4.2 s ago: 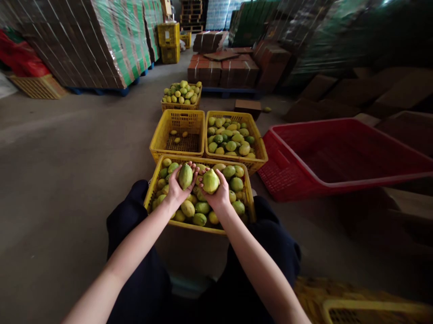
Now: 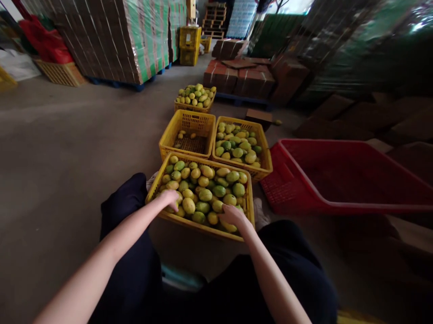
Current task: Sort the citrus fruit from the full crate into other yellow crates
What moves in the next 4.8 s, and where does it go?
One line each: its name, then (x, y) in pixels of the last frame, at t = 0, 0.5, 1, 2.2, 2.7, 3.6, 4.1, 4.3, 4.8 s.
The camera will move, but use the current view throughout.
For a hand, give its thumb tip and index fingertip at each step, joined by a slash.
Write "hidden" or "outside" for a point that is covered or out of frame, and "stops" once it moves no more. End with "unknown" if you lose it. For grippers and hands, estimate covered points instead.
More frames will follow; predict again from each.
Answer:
round yellow citrus fruit: (176, 197) (154, 170) (156, 168) (192, 183) (193, 183) (192, 175) (194, 173) (195, 174) (191, 178)
mottled yellow and green citrus fruit: hidden hidden hidden (226, 189) (228, 192) (217, 185) (215, 183) (212, 185) (212, 185)
left hand: (188, 204)/(183, 199) (152, 158)/(156, 158) (151, 159)/(154, 157) (197, 167)/(198, 177) (197, 170)/(198, 178) (186, 167)/(193, 164) (192, 168)/(198, 169) (192, 163)/(197, 166) (186, 157)/(191, 166)
right hand: (219, 215)/(221, 213) (221, 209)/(221, 208) (171, 188)/(166, 186) (228, 183)/(223, 174) (233, 189)/(225, 180) (221, 178)/(218, 176) (218, 175)/(212, 178) (215, 176)/(214, 178) (216, 176)/(212, 173)

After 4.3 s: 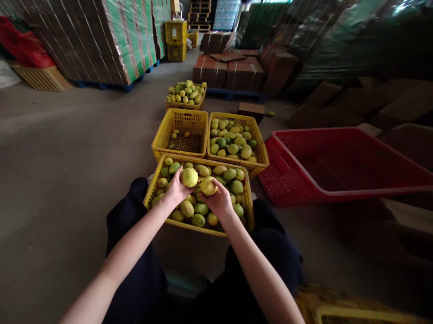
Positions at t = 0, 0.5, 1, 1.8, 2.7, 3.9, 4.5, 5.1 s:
round yellow citrus fruit: (189, 177) (185, 181) (185, 178) (184, 175) (182, 172) (190, 173) (193, 169) (191, 168)
mottled yellow and green citrus fruit: (208, 186) (207, 188) (214, 187) (215, 190) (217, 191) (214, 183) (218, 178) (218, 175)
left hand: (185, 165)/(191, 169) (178, 160)/(184, 170) (180, 165)/(186, 164) (180, 167)/(192, 168) (178, 166)/(192, 165) (188, 167)/(196, 173) (196, 179)/(189, 164) (191, 169)/(188, 162)
right hand: (211, 178)/(210, 179) (211, 178)/(207, 175) (220, 172)/(214, 179) (218, 177)/(215, 182) (222, 181)/(215, 180) (217, 175)/(208, 178) (211, 182)/(224, 172) (217, 179)/(224, 173)

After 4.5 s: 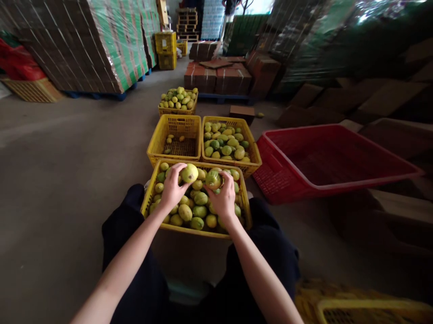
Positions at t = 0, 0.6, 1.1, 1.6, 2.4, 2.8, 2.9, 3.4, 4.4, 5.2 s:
round yellow citrus fruit: (189, 173) (187, 172) (182, 178) hidden hidden (176, 137) stops
mottled yellow and green citrus fruit: (213, 179) (212, 177) (208, 187) (220, 186) (244, 188) (252, 151) (249, 153) stops
left hand: (192, 182)/(184, 167) (185, 173)/(183, 165) (177, 171)/(184, 165) unknown
right hand: (206, 184)/(218, 173) (212, 181)/(218, 174) (214, 183)/(209, 177) (224, 179)/(218, 179) (243, 180)/(241, 181) (254, 147)/(256, 145) (253, 149)/(256, 145) (211, 200)/(206, 190) (222, 185)/(217, 187) (218, 180)/(213, 183)

